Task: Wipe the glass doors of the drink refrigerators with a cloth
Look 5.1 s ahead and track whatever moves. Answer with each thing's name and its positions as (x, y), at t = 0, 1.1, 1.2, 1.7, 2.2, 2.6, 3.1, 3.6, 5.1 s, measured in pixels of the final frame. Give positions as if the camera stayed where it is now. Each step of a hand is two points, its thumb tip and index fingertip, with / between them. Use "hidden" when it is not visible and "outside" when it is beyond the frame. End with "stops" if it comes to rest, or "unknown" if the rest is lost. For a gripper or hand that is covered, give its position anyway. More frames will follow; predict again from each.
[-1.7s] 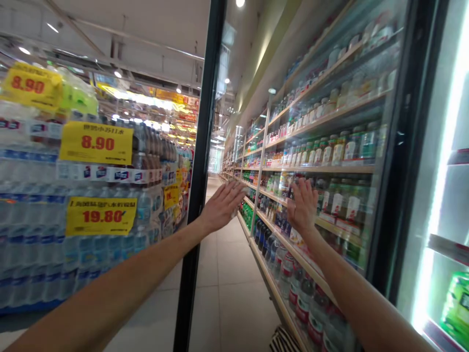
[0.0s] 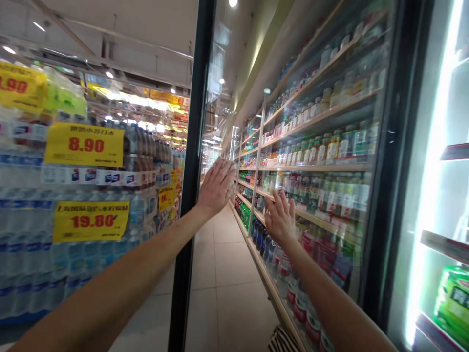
small light patterned cloth: (227, 178) (239, 192) (230, 172) (245, 175) (242, 183) (241, 182) (239, 189) (243, 191) (285, 202)
left hand: (231, 193)/(238, 175) (242, 202)/(253, 189) (238, 186)/(243, 169) (249, 189)/(257, 174) (246, 193)/(255, 180) (248, 195)/(253, 178) (243, 197)/(249, 182) (252, 207)/(252, 184) (235, 207)/(233, 184)
right hand: (267, 213)/(264, 196) (268, 213)/(265, 197) (267, 214)/(265, 197) (267, 213)/(265, 198) (268, 213)/(264, 197) (268, 212)/(265, 196) (268, 212)/(265, 196) (264, 201)/(263, 180) (277, 213)/(278, 196)

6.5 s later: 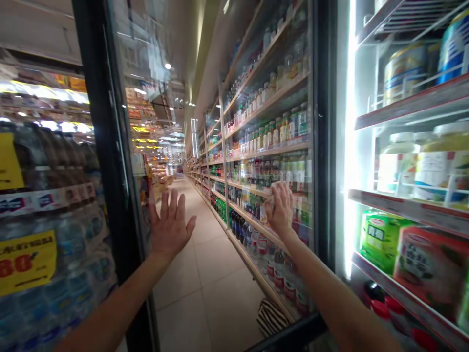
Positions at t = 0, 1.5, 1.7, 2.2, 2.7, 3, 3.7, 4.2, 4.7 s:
small light patterned cloth: (276, 199) (237, 213) (256, 212) (264, 215) (250, 211) (267, 203) (254, 200) (272, 195) (253, 194)
right hand: (265, 203)/(270, 186) (234, 228)/(232, 210) (247, 224)/(248, 205) (254, 224)/(260, 206) (240, 224)/(243, 205) (255, 211)/(263, 193) (248, 211)/(247, 193) (262, 201)/(268, 184) (247, 203)/(248, 185)

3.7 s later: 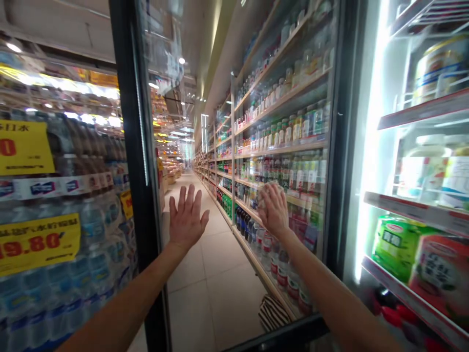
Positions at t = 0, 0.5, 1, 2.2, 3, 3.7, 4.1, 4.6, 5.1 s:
small light patterned cloth: (267, 197) (284, 193) (266, 190) (243, 178) (247, 172) (274, 180) (261, 186) (262, 195) (271, 202)
left hand: (206, 210)/(200, 190) (207, 210)/(201, 190) (206, 209)/(201, 190) (205, 211)/(200, 191) (220, 200)/(220, 178) (221, 200)/(220, 179) (224, 202)/(220, 181) (224, 209)/(221, 188) (222, 218)/(220, 197)
right hand: (259, 207)/(260, 190) (274, 198)/(281, 182) (259, 199)/(261, 182) (244, 188)/(238, 170) (242, 183)/(239, 167) (266, 186)/(270, 171) (255, 193)/(257, 177) (256, 203)/(254, 187) (263, 210)/(263, 193)

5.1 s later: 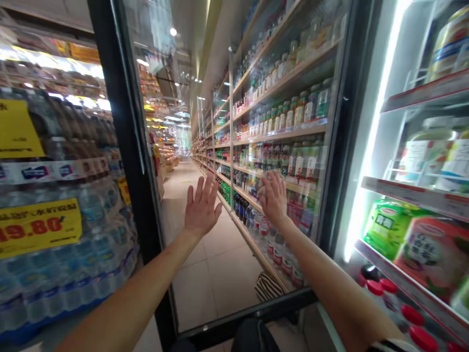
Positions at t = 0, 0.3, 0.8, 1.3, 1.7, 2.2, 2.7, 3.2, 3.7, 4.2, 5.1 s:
small light patterned cloth: (269, 187) (254, 205) (262, 209) (276, 209) (260, 214) (285, 212) (275, 218) (257, 220) (264, 203) (224, 203) (168, 189)
left hand: (220, 202)/(218, 181) (219, 214)/(217, 194) (217, 223)/(216, 204) (215, 232)/(216, 213) (209, 250)/(213, 231) (210, 252)/(212, 232) (210, 253)/(211, 232) (210, 253)/(212, 232) (205, 255)/(211, 234) (186, 251)/(190, 228) (148, 230)/(147, 202)
right hand: (261, 194)/(261, 178) (252, 212)/(246, 199) (255, 218)/(252, 204) (264, 215)/(268, 200) (252, 226)/(249, 210) (275, 217)/(279, 202) (270, 223)/(274, 207) (255, 229)/(250, 214) (253, 213)/(255, 196) (218, 221)/(210, 206) (167, 207)/(151, 197)

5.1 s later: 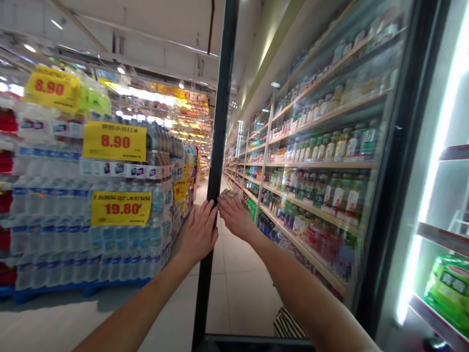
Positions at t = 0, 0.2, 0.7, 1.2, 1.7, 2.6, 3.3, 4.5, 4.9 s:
small light patterned cloth: (228, 199) (232, 182) (237, 169) (271, 160) (292, 168) (311, 179) (336, 183) (335, 192) (327, 190)
left hand: (215, 227)/(218, 207) (218, 216)/(220, 196) (230, 199)/(233, 180) (247, 172)/(244, 153) (260, 178)/(257, 161) stops
right hand: (225, 213)/(217, 203) (228, 200)/(221, 187) (235, 185)/(228, 173) (261, 174)/(257, 161) (284, 174)/(284, 160) (302, 183)/(310, 167) (327, 183)/(335, 169) (325, 194)/(332, 180) (317, 194)/(324, 179)

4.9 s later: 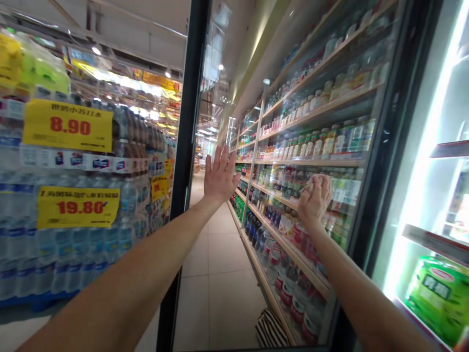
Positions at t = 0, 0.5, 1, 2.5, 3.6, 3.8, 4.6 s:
small light patterned cloth: (313, 189) (297, 188) (283, 190) (291, 185) (294, 187) (269, 195) (254, 192)
right hand: (302, 192)/(310, 176) (291, 195)/(294, 179) (276, 200)/(273, 185) (279, 192)/(285, 177) (280, 193)/(286, 177) (264, 205)/(259, 190) (251, 203)/(245, 188)

